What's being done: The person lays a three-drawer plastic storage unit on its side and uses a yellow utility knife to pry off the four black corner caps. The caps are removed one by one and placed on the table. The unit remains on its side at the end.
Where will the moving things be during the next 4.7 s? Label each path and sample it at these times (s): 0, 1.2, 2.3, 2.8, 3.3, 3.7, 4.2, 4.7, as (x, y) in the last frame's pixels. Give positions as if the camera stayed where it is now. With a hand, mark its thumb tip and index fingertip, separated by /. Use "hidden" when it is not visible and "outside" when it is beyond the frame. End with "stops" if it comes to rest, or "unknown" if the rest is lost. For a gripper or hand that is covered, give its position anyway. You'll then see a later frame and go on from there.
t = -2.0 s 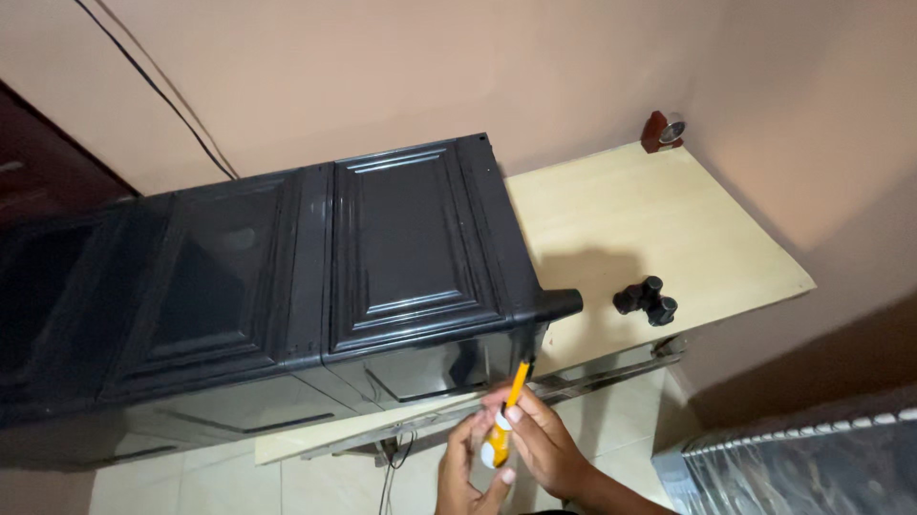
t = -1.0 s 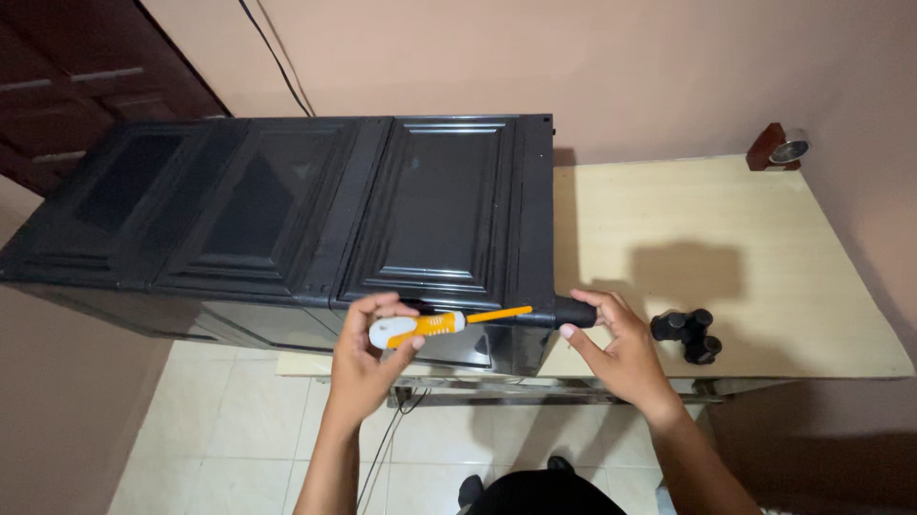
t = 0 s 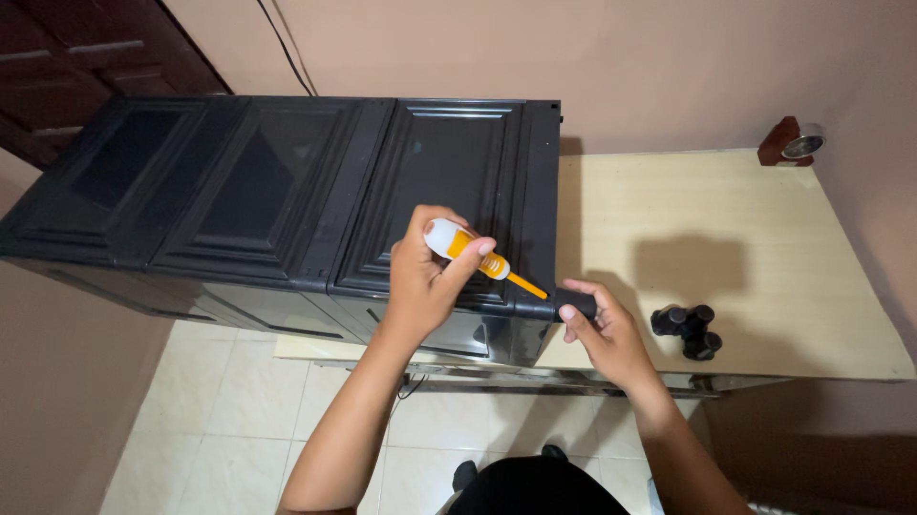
yellow and white screwdriver: (484, 259) (467, 259) (454, 261) stops
left hand: (484, 244)/(461, 229) (461, 238)/(439, 229) (424, 234)/(419, 232) stops
right hand: (564, 313)/(563, 287) (569, 304)/(562, 296) (569, 301)/(566, 297) (576, 292)/(573, 292) (587, 289)/(573, 293) stops

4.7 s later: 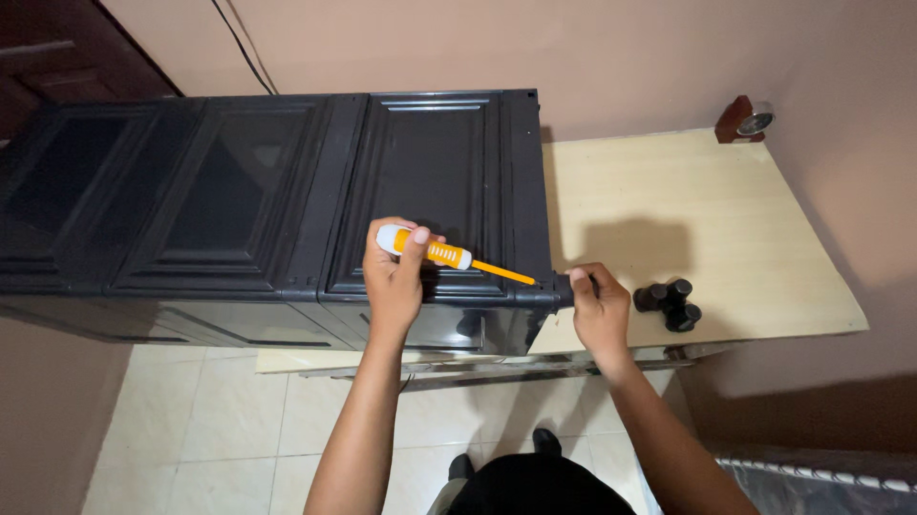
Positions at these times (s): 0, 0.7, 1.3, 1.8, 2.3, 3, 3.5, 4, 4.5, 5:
yellow and white screwdriver: (454, 256) (456, 257) (462, 253) (465, 257) (462, 260) (458, 262) (458, 262) (460, 262) (473, 257) (486, 329)
black plastic corner foot: (572, 290) (575, 304) (667, 326) (671, 317) (663, 317) (687, 290) (688, 290) (691, 289) (691, 294) (691, 300)
bunch of three black plastic feet: (671, 302) (671, 302) (671, 302) (671, 302) (670, 296) (692, 272) (695, 268) (699, 265) (703, 279) (703, 279)
left hand: (422, 232)/(413, 230) (422, 230)/(414, 227) (427, 226)/(420, 225) (430, 229)/(422, 228) (426, 232)/(417, 231) (421, 233)/(415, 234) (420, 235)/(413, 233) (421, 236)/(412, 234) (427, 238)/(424, 230) (451, 351)/(435, 322)
right hand: (578, 272)/(570, 275) (603, 291)/(589, 297) (654, 321)/(678, 321) (649, 320)/(686, 315) (641, 317)/(668, 286) (667, 290)/(685, 256) (665, 286)/(696, 251) (683, 289)/(704, 260) (662, 293)/(704, 267) (516, 335)/(500, 311)

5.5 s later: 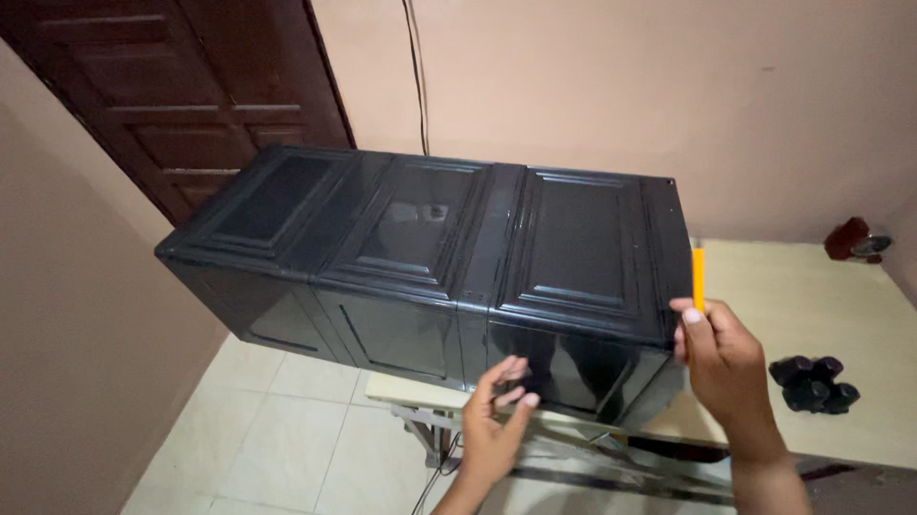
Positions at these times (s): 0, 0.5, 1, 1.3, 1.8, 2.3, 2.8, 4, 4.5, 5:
black three-drawer plastic storage unit: (413, 269) (420, 277) (409, 273) (421, 272) (420, 268) (389, 259) (365, 280) (364, 260) (369, 268) (378, 280)
yellow and white screwdriver: (701, 303) (685, 269) (688, 265) (695, 275) (722, 283) (849, 383) (857, 397) (845, 358) (744, 366) (742, 367)
left hand: (534, 398)/(515, 357) (482, 356)/(440, 313) (467, 335)/(425, 294) (459, 330)/(418, 293) (456, 332)/(413, 295) (462, 331)/(406, 303) (432, 341)/(383, 326) (459, 335)/(396, 320) (456, 340)/(399, 317) (447, 331)/(395, 314)
right hand: (692, 314)/(675, 311) (672, 272)/(683, 271) (668, 270)/(694, 267) (677, 277)/(708, 286) (725, 286)/(720, 291) (849, 389)/(854, 373) (849, 398)/(851, 383) (841, 369)/(851, 360) (745, 379)/(746, 374) (711, 335)/(722, 318)

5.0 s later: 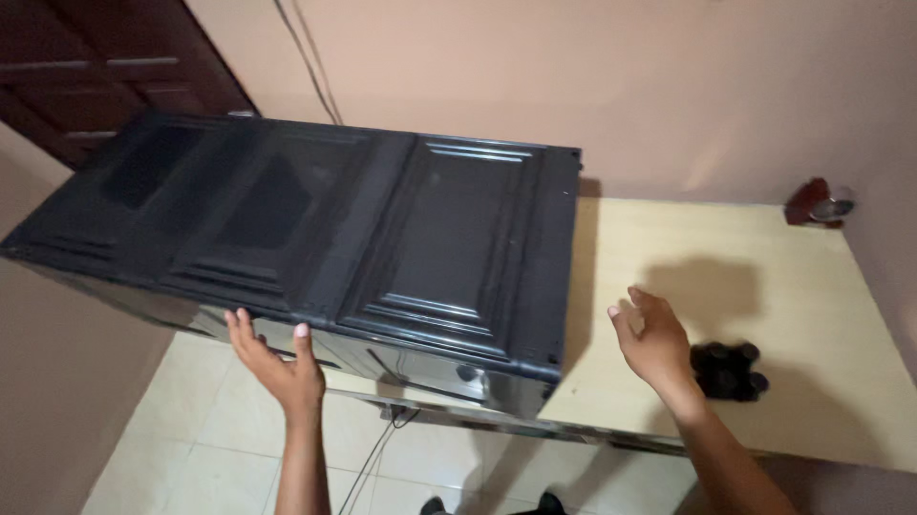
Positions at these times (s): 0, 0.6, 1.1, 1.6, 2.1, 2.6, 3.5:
black three-drawer plastic storage unit: (279, 250) (276, 256) (296, 248) (258, 232) (226, 232) (214, 251) (260, 230)
yellow and white screwdriver: (657, 340) (627, 357) stops
left hand: (304, 325)/(241, 311) (198, 260)/(134, 237) (221, 243)/(168, 221) (163, 260)/(80, 271) (156, 278)/(111, 285) (179, 301)/(124, 305) (233, 312)/(211, 314)
right hand: (613, 313)/(632, 292) (565, 196)/(612, 203) (583, 156)/(604, 190) (573, 155)/(582, 178) (580, 169)/(583, 186) (577, 224)/(576, 249) (535, 315)/(547, 317)

